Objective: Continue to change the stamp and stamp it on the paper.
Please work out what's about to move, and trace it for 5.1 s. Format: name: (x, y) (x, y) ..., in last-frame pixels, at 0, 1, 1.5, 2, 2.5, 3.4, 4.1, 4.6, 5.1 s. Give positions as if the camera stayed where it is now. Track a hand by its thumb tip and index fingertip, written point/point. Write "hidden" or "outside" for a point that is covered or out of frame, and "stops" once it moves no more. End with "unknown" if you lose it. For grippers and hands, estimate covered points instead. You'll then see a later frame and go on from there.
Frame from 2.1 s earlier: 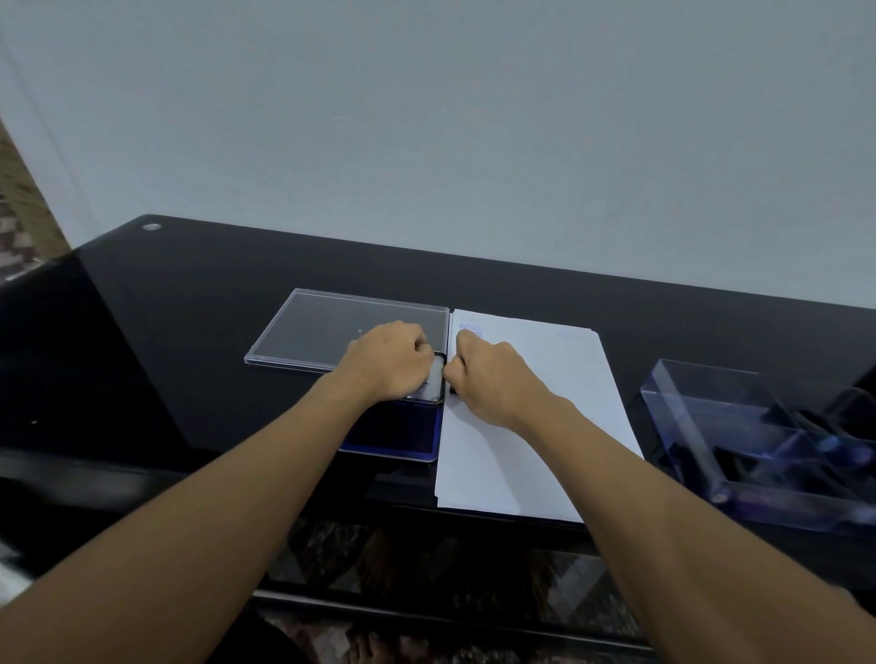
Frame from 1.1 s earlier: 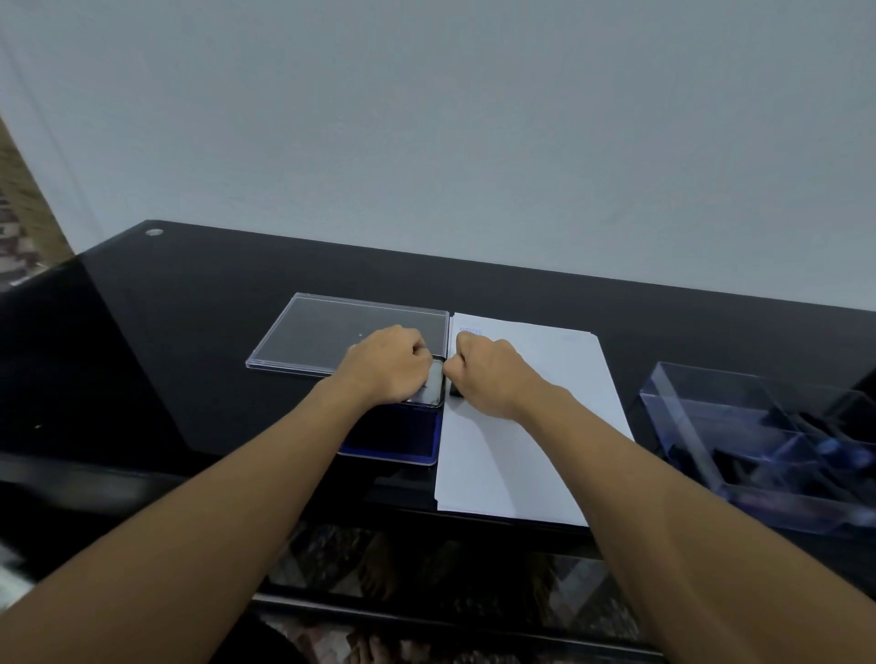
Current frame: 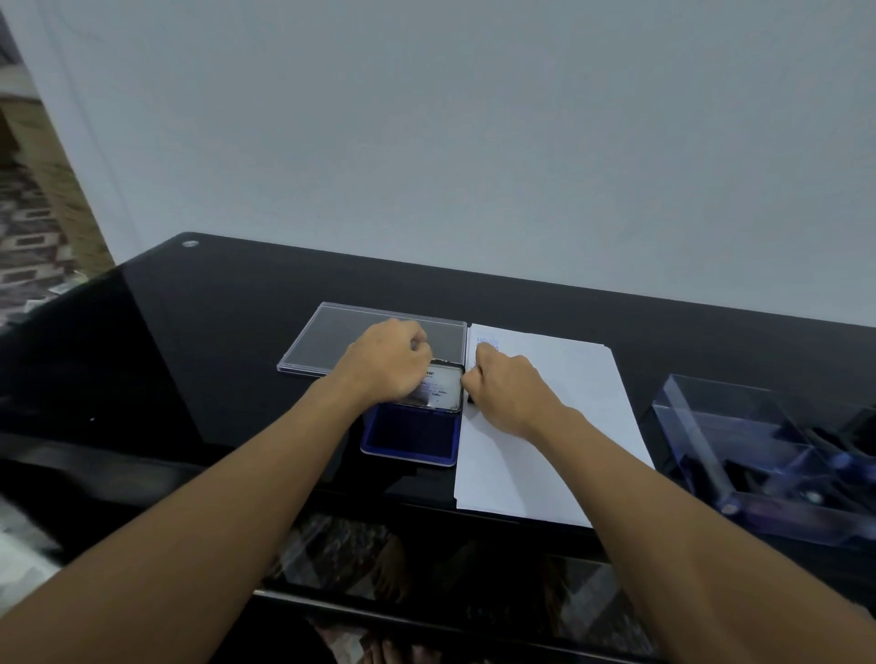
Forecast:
purple-handled rubber stamp: (471, 394) (461, 368) (402, 392) (385, 398) hidden hidden hidden hidden hidden
left hand: (415, 343)/(423, 350) (367, 374)/(372, 369) (350, 392)/(351, 366) (351, 399)/(353, 367) stops
right hand: (475, 369)/(488, 379) (462, 345)/(471, 360) (395, 369)/(408, 385) (377, 386)/(391, 394) stops

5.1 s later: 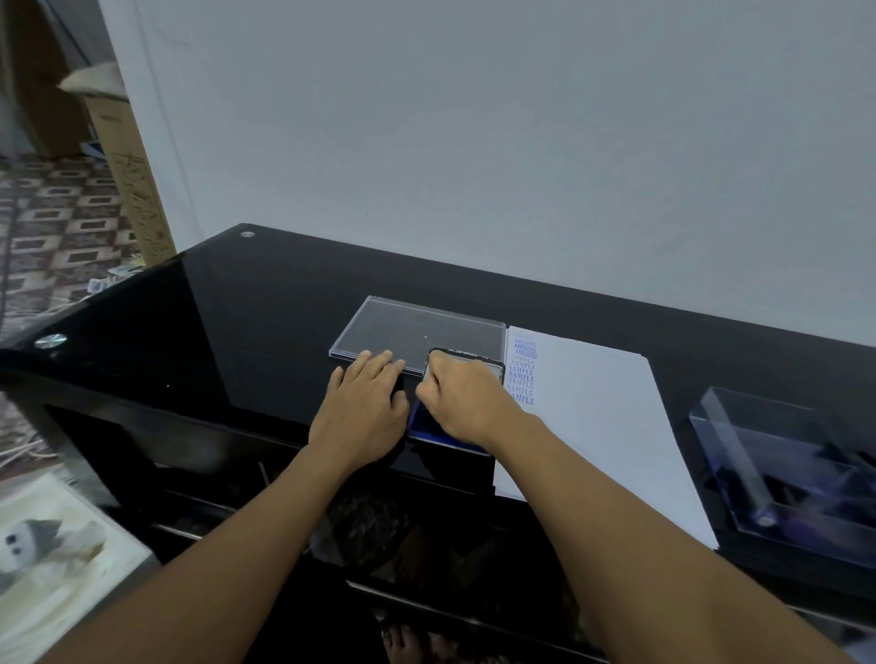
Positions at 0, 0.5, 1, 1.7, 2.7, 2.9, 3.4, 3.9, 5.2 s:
purple-handled rubber stamp: hidden hidden hidden hidden (491, 376) (525, 369) (534, 379) (525, 389) (511, 397)
left hand: (398, 388)/(399, 353) (398, 388)/(399, 355) (398, 387)/(399, 354) (399, 379)/(403, 354) (424, 367)/(426, 341) (446, 351)/(447, 325) (481, 342)/(480, 362) stops
right hand: (426, 376)/(438, 384) (427, 382)/(439, 390) (428, 383)/(438, 390) (427, 373)/(439, 385) (493, 351)/(504, 371) (528, 342)/(539, 360) (527, 357)/(547, 370) (517, 369)/(535, 381) (514, 371)/(526, 383)

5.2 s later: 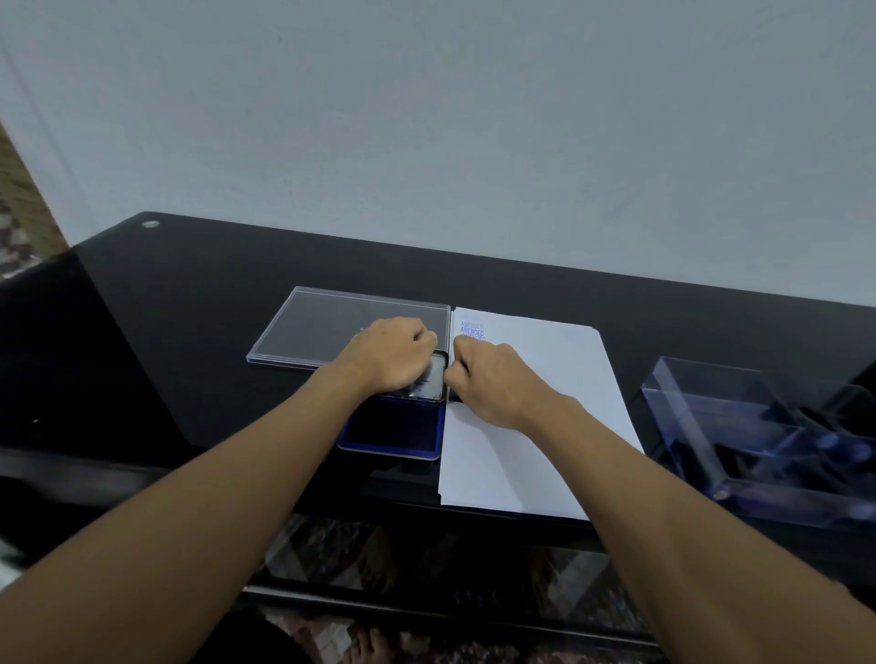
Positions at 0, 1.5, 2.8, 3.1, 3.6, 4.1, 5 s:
purple-handled rubber stamp: (456, 390) (453, 394) (452, 392) (450, 394) (507, 363) (609, 370) (702, 391)
left hand: (423, 333)/(423, 355) (423, 336)/(422, 358) (420, 329)/(417, 356) (416, 327)/(406, 351) (422, 319)/(418, 345) (519, 317)/(519, 307) (668, 367)/(671, 368)
right hand: (458, 361)/(470, 373) (456, 365)/(471, 378) (455, 360)/(469, 374) (456, 368)/(469, 379) (513, 340)/(524, 354) (619, 342)/(616, 356) (689, 385)/(683, 382)

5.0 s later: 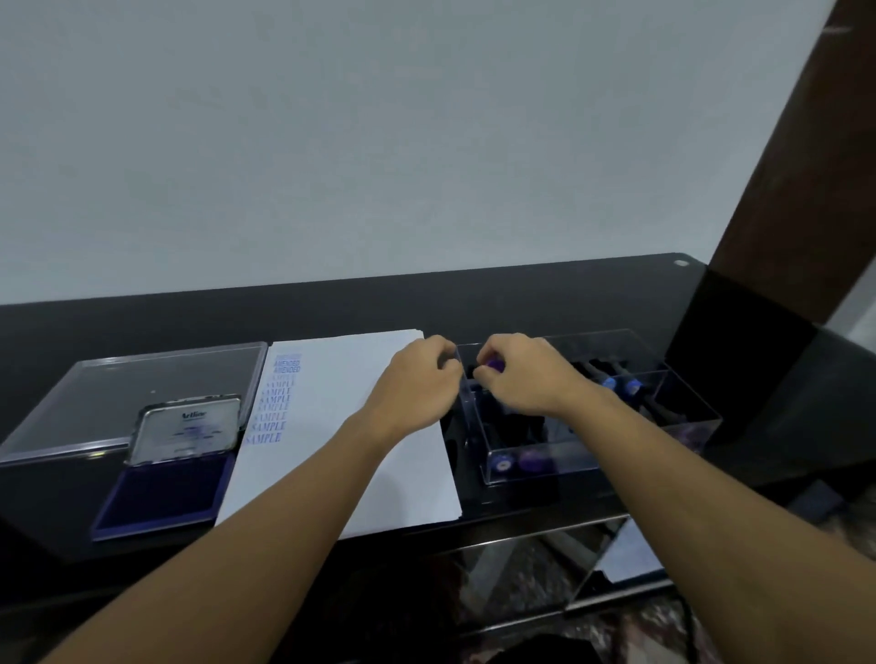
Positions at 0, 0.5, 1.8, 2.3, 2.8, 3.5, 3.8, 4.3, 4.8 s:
purple-handled rubber stamp: (490, 370) (491, 403) (491, 403) (491, 403) (491, 403) (491, 403) hidden hidden hidden
blue-handled rubber stamp: (600, 376) (600, 376) (602, 346) (500, 322) (298, 373) (160, 438) (132, 447) (122, 454) (122, 463)
left hand: (449, 356)/(459, 355) (461, 347)/(463, 332) (520, 337)/(513, 311) (360, 323)/(359, 292) (150, 377)/(159, 342) (80, 463)/(84, 428) (80, 472)/(84, 430) (85, 479)/(84, 436) (86, 481)/(83, 440)
right hand: (474, 368)/(475, 365) (499, 359)/(487, 361) (593, 343)/(589, 347) (497, 306)/(501, 315) (289, 356)/(302, 360) (153, 425)/(168, 427) (122, 439)/(140, 442) (111, 457)/(126, 461) (110, 465)/(126, 465)

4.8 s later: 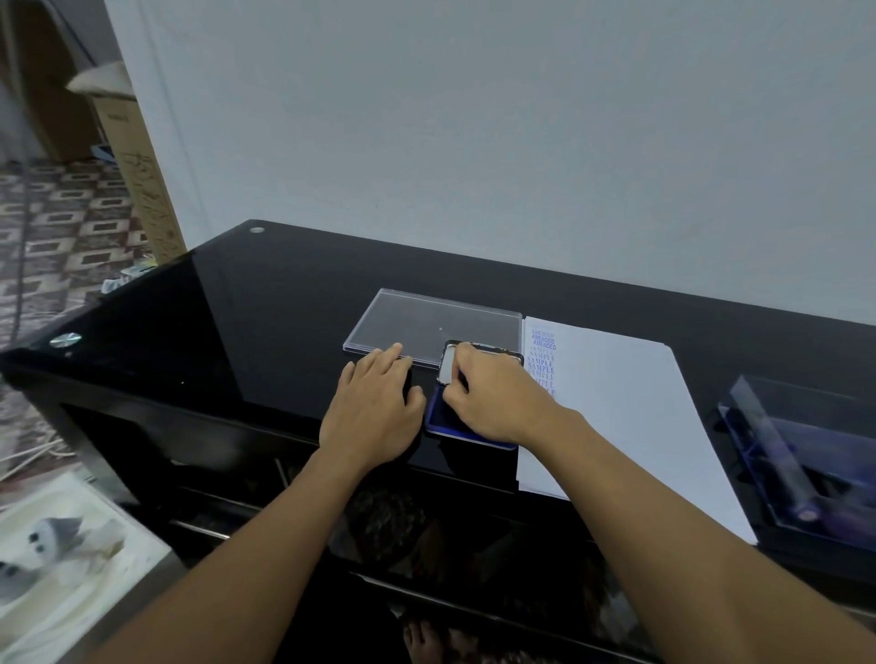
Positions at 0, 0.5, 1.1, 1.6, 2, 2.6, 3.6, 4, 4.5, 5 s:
blue-handled rubber stamp: (461, 381) (462, 380) (462, 377) (460, 383) (461, 388) (460, 387) (554, 380) (551, 388) (543, 393) (542, 390)
left hand: (415, 383)/(407, 351) (416, 383)/(407, 351) (415, 384)/(406, 352) (415, 383)/(406, 352) (416, 383)/(405, 351) (415, 383)/(406, 353) (492, 343)/(487, 328) (502, 344)/(495, 336) (499, 349)/(492, 354) (498, 352)/(494, 360)
right hand: (450, 379)/(459, 382) (450, 381)/(460, 383) (450, 378)/(461, 379) (452, 383)/(463, 382) (455, 384)/(465, 384) (452, 383)/(461, 383) (550, 359)/(557, 372) (547, 370)/(564, 382) (538, 380)/(547, 391) (536, 381)/(545, 388)

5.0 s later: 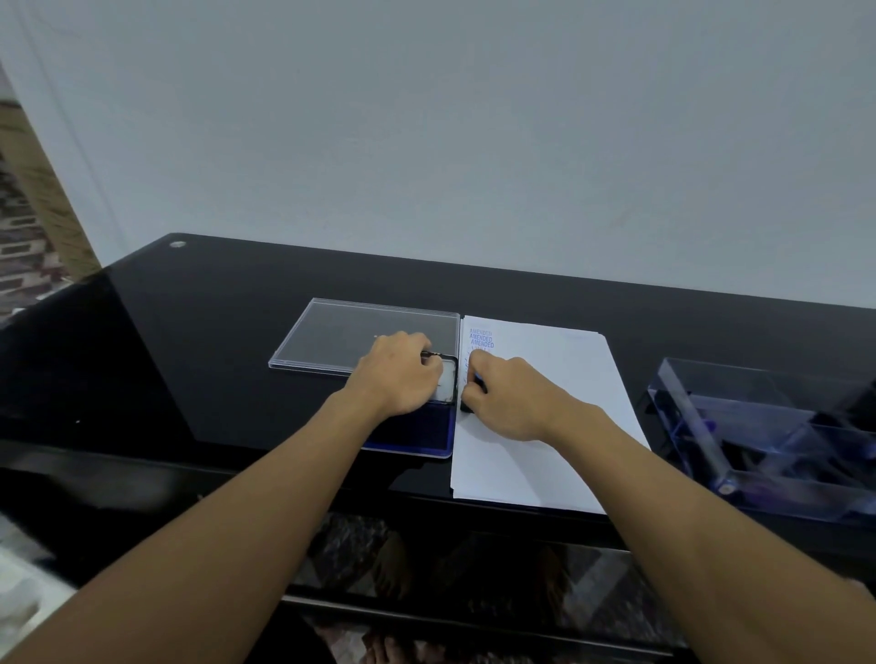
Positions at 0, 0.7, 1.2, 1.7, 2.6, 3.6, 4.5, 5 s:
blue-handled rubber stamp: (475, 392) (475, 391) (476, 390) (475, 397) (487, 344) (389, 375) (380, 391) (381, 390)
left hand: (430, 356)/(428, 364) (429, 355)/(427, 356) (429, 346)/(425, 335) (427, 351)/(425, 338) (382, 338)/(378, 317) (343, 401)/(337, 369) (341, 402)/(338, 378) (341, 401)/(338, 377)
right hand: (468, 382)/(478, 389) (467, 386)/(478, 386) (466, 387)/(478, 386) (469, 394)/(479, 393) (484, 333)/(488, 337) (380, 376)/(390, 377) (374, 392)/(384, 391) (373, 392)/(384, 390)

